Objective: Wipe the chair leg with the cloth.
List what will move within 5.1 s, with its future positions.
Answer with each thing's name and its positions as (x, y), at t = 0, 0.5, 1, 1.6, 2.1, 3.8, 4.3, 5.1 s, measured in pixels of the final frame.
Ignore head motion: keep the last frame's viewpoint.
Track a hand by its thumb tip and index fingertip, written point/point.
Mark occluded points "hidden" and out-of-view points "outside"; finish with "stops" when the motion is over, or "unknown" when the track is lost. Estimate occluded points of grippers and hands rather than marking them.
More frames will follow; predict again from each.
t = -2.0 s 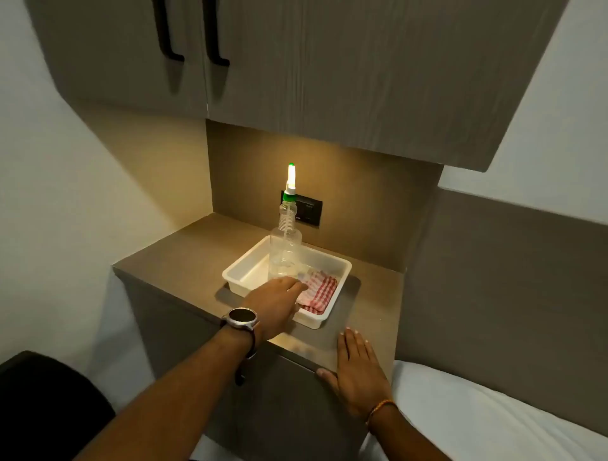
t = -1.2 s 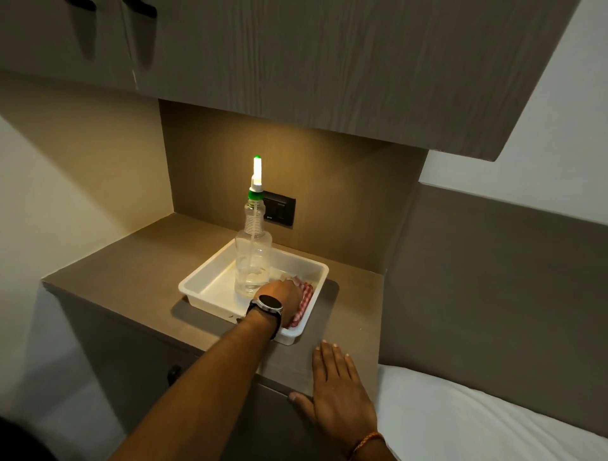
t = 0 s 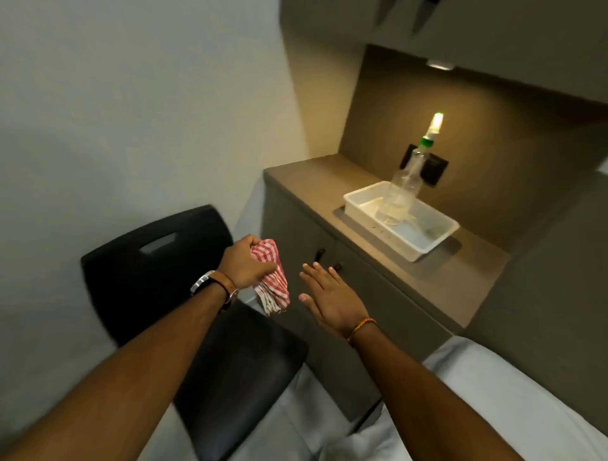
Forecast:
red and white checked cloth: (271, 276) (136, 433) outside outside outside hidden outside outside
left hand: (275, 265)/(264, 247) (129, 441)/(131, 428) outside outside/(204, 457) outside/(207, 460) unknown
right hand: (301, 293)/(303, 270) (179, 419)/(176, 396) (187, 442)/(180, 432) stops

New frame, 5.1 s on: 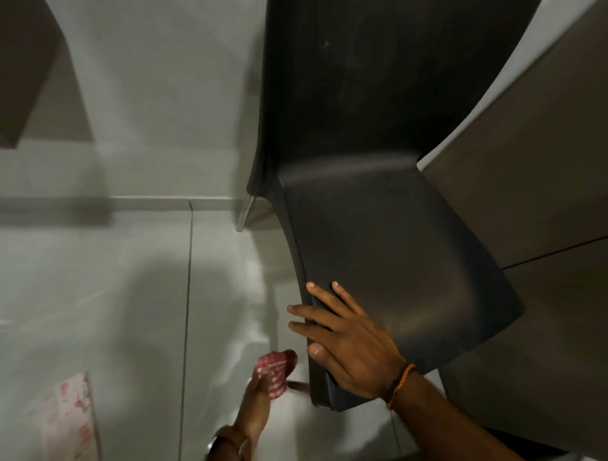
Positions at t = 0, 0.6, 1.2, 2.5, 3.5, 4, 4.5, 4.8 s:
red and white checked cloth: (275, 372) (207, 211) (243, 207) (248, 213) (245, 214) (243, 197) (244, 194) (243, 201)
left hand: (276, 367)/(290, 361) (207, 212)/(214, 204) (248, 215)/(250, 198) (241, 205)/(254, 200) (243, 210)/(247, 211) (240, 194)/(251, 190) (242, 191)/(254, 188) (243, 199)/(253, 199)
right hand: (309, 344)/(293, 325) (280, 232)/(278, 241) (282, 225)/(271, 235) stops

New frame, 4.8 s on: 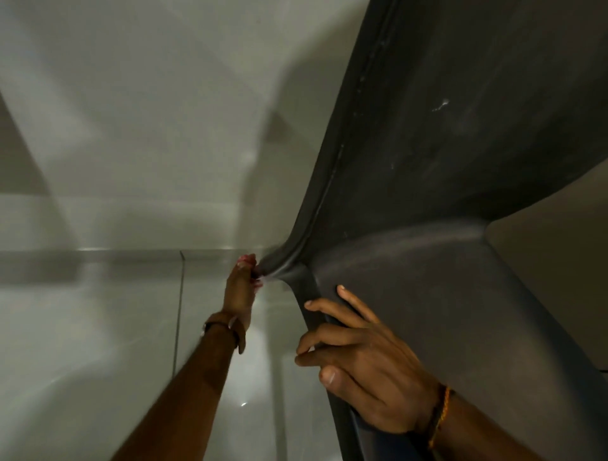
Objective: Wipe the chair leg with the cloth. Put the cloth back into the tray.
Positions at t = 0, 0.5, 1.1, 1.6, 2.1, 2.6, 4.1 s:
red and white checked cloth: (249, 265) (247, 274) (241, 269) (226, 294) (286, 347) hidden hidden
left hand: (250, 264)/(263, 261) (242, 271)/(254, 265) (252, 275)/(250, 271) (206, 287)/(231, 288) (256, 329)/(284, 301) unknown
right hand: (322, 357)/(300, 361) (319, 358)/(300, 360) (323, 356)/(306, 357) (320, 353)/(305, 360) (401, 338)/(372, 276) unknown

